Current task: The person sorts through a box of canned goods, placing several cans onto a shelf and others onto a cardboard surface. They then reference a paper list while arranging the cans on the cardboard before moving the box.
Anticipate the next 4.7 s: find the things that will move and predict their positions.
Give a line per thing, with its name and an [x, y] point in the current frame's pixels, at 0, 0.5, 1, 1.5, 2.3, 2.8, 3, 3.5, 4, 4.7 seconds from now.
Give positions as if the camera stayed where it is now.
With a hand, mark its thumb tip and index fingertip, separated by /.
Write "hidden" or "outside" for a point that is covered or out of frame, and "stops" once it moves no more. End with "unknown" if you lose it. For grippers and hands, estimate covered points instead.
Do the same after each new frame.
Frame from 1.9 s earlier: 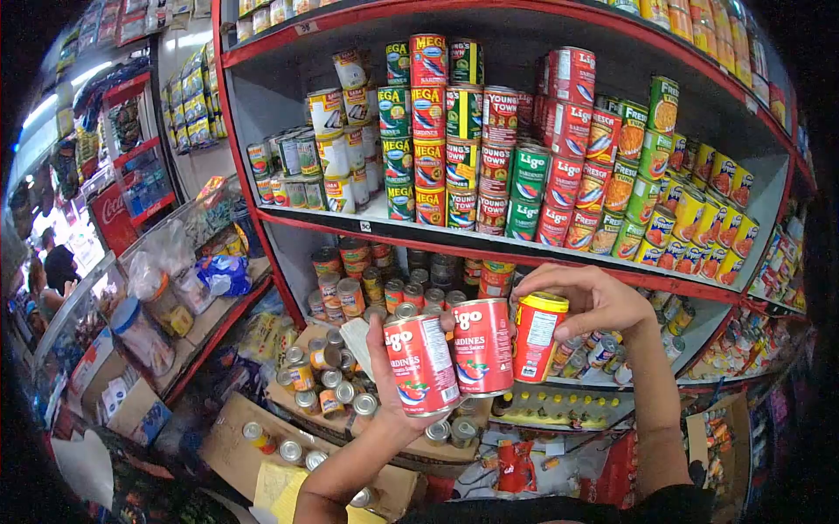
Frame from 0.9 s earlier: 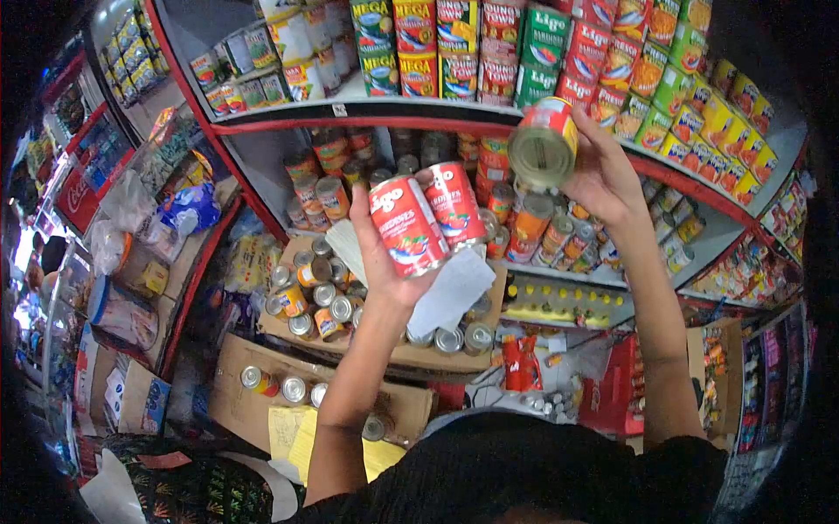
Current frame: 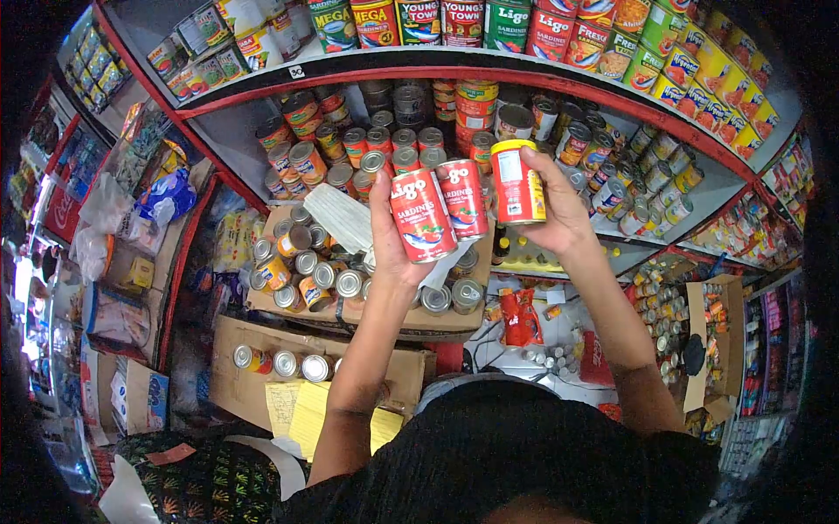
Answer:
red Ligo sardines can: [422, 215] [451, 212] [498, 41] hidden hidden outside outside outside outside outside
red Ligo sardines can: [463, 199] [472, 250] [489, 251] [517, 266] [524, 276] [534, 268] [539, 270] [542, 262] [530, 189] outside
red can with yellow lid: [518, 182] [506, 221] [532, 230] [564, 250] [570, 264] [581, 258] [586, 258] [588, 249] [596, 177] [657, 170]
left hand: [369, 172]/[423, 165] [410, 173]/[453, 176] [520, 68]/[476, 10] unknown
right hand: [526, 151]/[502, 151] [518, 191]/[484, 190] [550, 201]/[510, 206] [586, 219]/[548, 224] [592, 234]/[557, 237] [601, 232]/[568, 231] [606, 236]/[574, 233] [609, 226]/[579, 226] [628, 148]/[581, 138] [690, 140]/[636, 115]

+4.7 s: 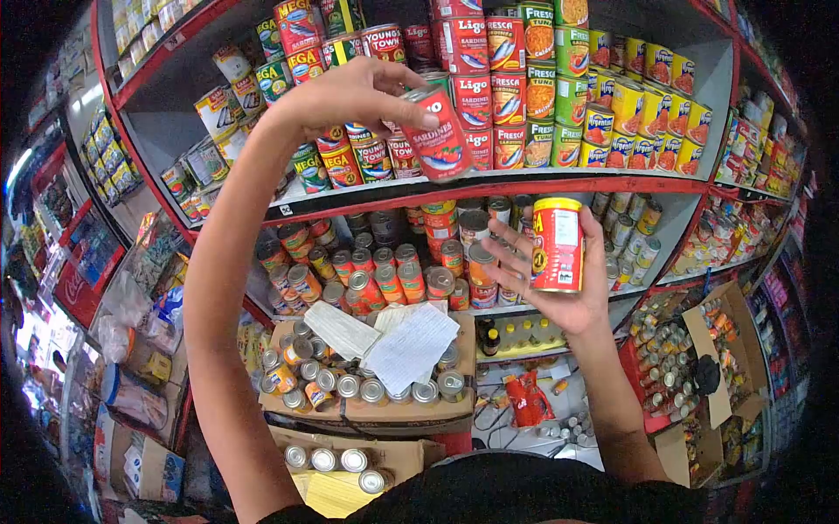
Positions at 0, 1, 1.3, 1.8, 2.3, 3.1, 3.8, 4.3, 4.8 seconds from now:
red Ligo sardines can: [438, 134] [418, 44] stops
red can with yellow lid: [557, 245] [582, 267] [568, 266] [553, 269] [539, 271] [501, 249] [434, 121] outside hidden
left hand: [435, 121]/[424, 98] [414, 20]/[408, 12] [409, 26]/[409, 15] [399, 21]/outside [513, 203]/[521, 171] [490, 268]/[508, 208] [426, 119]/[451, 69] outside unknown
right hand: [584, 205]/[527, 208] [609, 230]/[559, 230] [593, 232]/[546, 233] [575, 236]/[531, 239] [555, 239]/[516, 250] [496, 284]/[517, 230] [459, 208]/[493, 141] [464, 195]/[458, 167] [486, 190]/[478, 182]

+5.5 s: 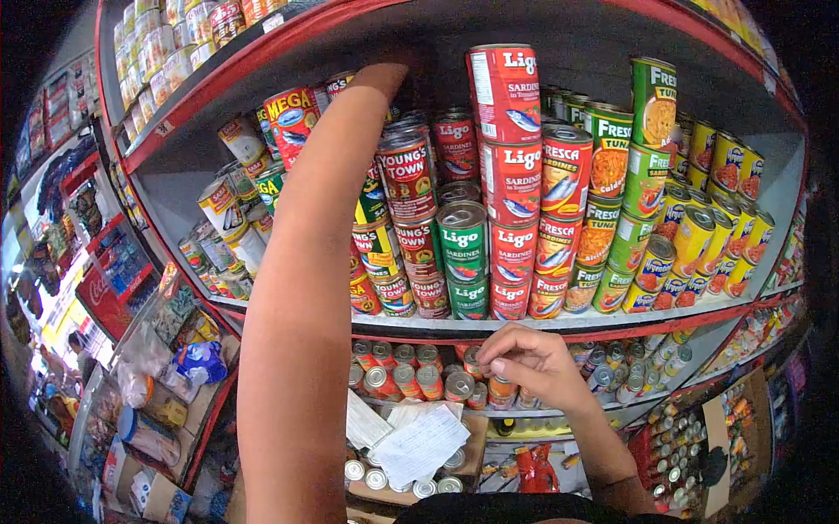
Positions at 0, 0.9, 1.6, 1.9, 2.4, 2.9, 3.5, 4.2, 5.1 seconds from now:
right hand: [496, 367]/[486, 361] [500, 379]/[490, 376] [501, 405]/[492, 403] [478, 426]/[468, 423] [473, 482]/[469, 480] [513, 517]/[511, 514] [494, 508]/[502, 492] [455, 488]/[458, 463] [379, 485]/[369, 479]

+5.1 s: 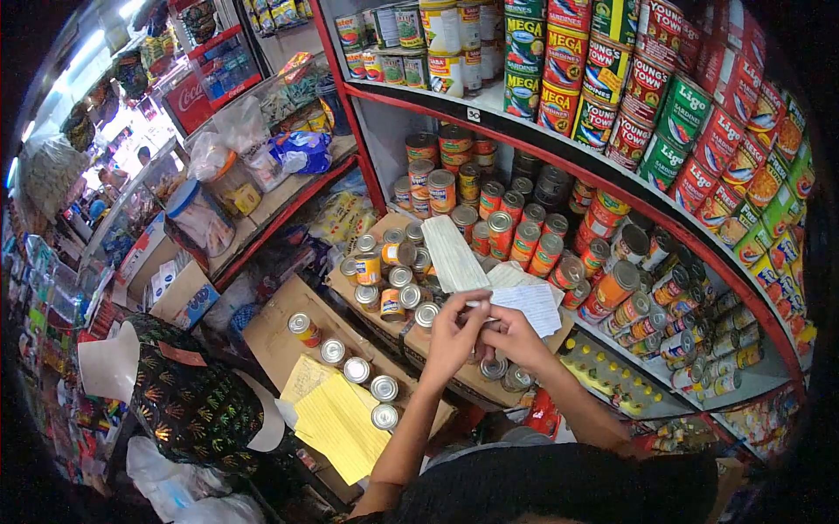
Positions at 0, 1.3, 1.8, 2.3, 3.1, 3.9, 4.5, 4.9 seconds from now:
yellow and white Saba can: hidden hidden hidden [360, 270] [289, 388] [298, 378] stops
yellow and white Saba can: hidden hidden hidden hidden [331, 403] [341, 393] stops
small red and yellow can: [304, 329] [304, 329] [304, 329] [304, 329] [304, 329] [304, 329] [307, 306] [330, 310]
small orange can with silver top: [357, 371] [357, 371] [357, 371] [357, 371] [352, 370] [416, 327] [464, 292] [464, 292]

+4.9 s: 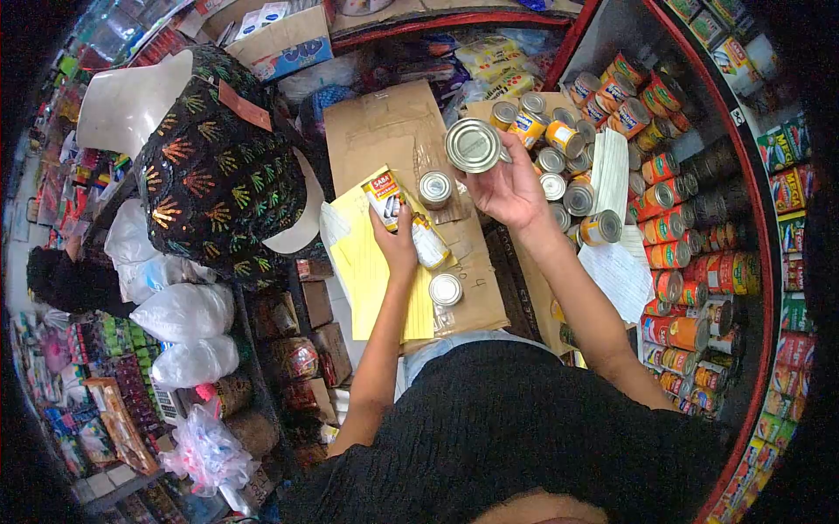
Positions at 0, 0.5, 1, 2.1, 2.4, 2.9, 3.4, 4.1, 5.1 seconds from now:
yellow and white Saba can: [385, 198] [385, 198] [386, 197] [385, 196] [385, 195] [433, 148] stops
yellow and white Saba can: [427, 244] [427, 244] [427, 244] [428, 243] [427, 241] hidden hidden [447, 210] [452, 210]
small red and yellow can: [476, 145] [481, 144] [466, 92] hidden hidden hidden hidden hidden outside
small orange can with silver top: [435, 189] [435, 189] [435, 189] [430, 193] [482, 178] [597, 159] [600, 172] stops
small orange can with silver top: [446, 290] [446, 290] [446, 290] [446, 290] [446, 290] [446, 290] [445, 290] [654, 234] [624, 258]
left hand: [405, 207]/[387, 195] [405, 206]/[386, 195] [405, 208]/[389, 199] [405, 207]/[387, 194] [403, 201]/[386, 191] [451, 168]/[412, 135] [456, 169]/[426, 148] [460, 167]/[428, 178] [462, 166]/[450, 133]
right hand: [502, 131]/[463, 133] [507, 132]/[457, 135] [494, 74]/[470, 75] [434, 211]/[416, 187] [486, 190]/[488, 158] [587, 172]/[602, 151] [448, 305]/[436, 269] [643, 248]/[663, 215] [641, 233]/[650, 209]

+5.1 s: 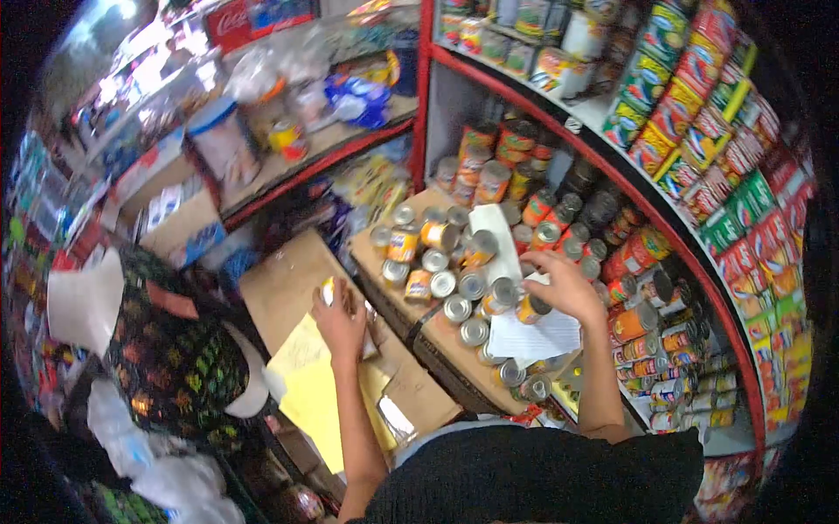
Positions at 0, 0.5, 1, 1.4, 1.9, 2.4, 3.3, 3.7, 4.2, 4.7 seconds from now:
yellow and white Saba can: [334, 296] [339, 302] [331, 305] [329, 307] [341, 315] [354, 339] [384, 376] [384, 377] [409, 342] [459, 229]
yellow and white Saba can: [364, 341] [363, 343] [362, 346] [362, 348] [377, 356] [390, 358] [404, 375] [437, 344] [482, 299] [526, 250]
left hand: [358, 301]/[338, 277] [359, 313]/[341, 285] [358, 314]/[335, 289] [354, 316]/[333, 293] [361, 326]/[337, 302] [374, 357]/[349, 329] [406, 383]/[387, 356] [407, 384]/[389, 359] [426, 358]/[409, 335] [475, 262]/[461, 236]
right hand: [526, 285]/[527, 259] [528, 275]/[528, 259] [541, 203]/[540, 186] [467, 235]/[459, 222] [386, 364]/[384, 327] [390, 378]/[388, 337] [396, 390]/[389, 356] [396, 389]/[390, 355] [413, 368]/[412, 330] [520, 263]/[537, 226]

